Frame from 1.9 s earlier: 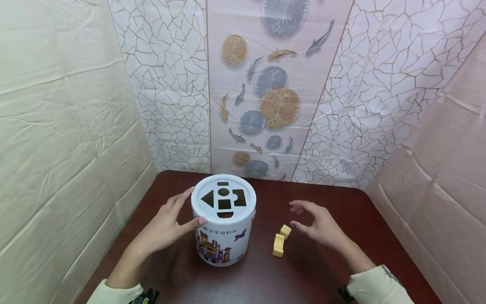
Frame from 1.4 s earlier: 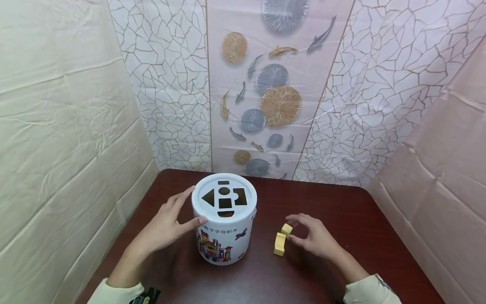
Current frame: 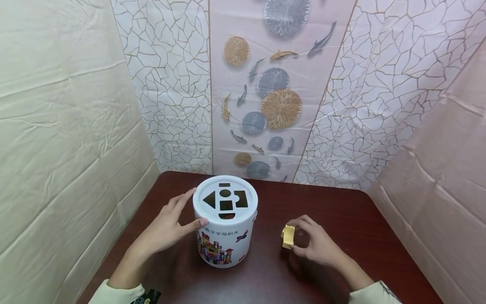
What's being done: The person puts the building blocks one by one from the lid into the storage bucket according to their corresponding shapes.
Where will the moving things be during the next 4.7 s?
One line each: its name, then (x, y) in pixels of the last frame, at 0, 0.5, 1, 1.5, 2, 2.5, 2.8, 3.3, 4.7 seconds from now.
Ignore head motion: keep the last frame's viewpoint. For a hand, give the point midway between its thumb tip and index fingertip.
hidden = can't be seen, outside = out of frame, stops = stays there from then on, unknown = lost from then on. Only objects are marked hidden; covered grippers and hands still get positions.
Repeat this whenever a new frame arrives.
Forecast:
yellow arch block: (289, 236) (294, 218) (282, 203) (268, 193) (261, 188) (256, 187) (253, 186) (248, 187) (240, 193)
right hand: (294, 235) (295, 216) (283, 200) (268, 192) (262, 189) (256, 189) (253, 187) (248, 187) (240, 191)

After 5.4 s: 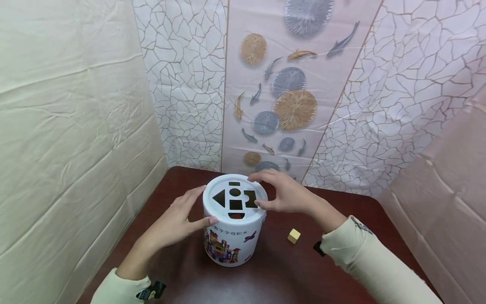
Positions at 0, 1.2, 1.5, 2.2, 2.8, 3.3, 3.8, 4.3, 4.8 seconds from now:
yellow cube block: (293, 236) (293, 236) (293, 236) (293, 236) (293, 236) (295, 237) (299, 234) (306, 225) (306, 216)
right hand: (257, 191) (294, 200) (300, 204) (306, 217) (302, 228) (300, 236) (303, 234) (311, 226) (312, 217)

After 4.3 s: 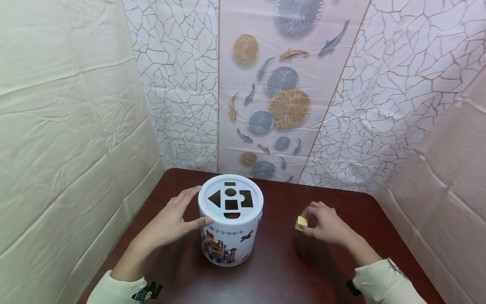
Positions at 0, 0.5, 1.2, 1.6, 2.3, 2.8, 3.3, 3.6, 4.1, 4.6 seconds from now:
yellow cube block: (301, 223) (300, 214) (294, 202) (288, 199) (276, 195) (263, 194) (249, 194) (243, 195) (234, 195) (231, 198)
right hand: (307, 225) (307, 215) (301, 203) (295, 199) (283, 195) (269, 194) (255, 194) (248, 194) (240, 196) (236, 197)

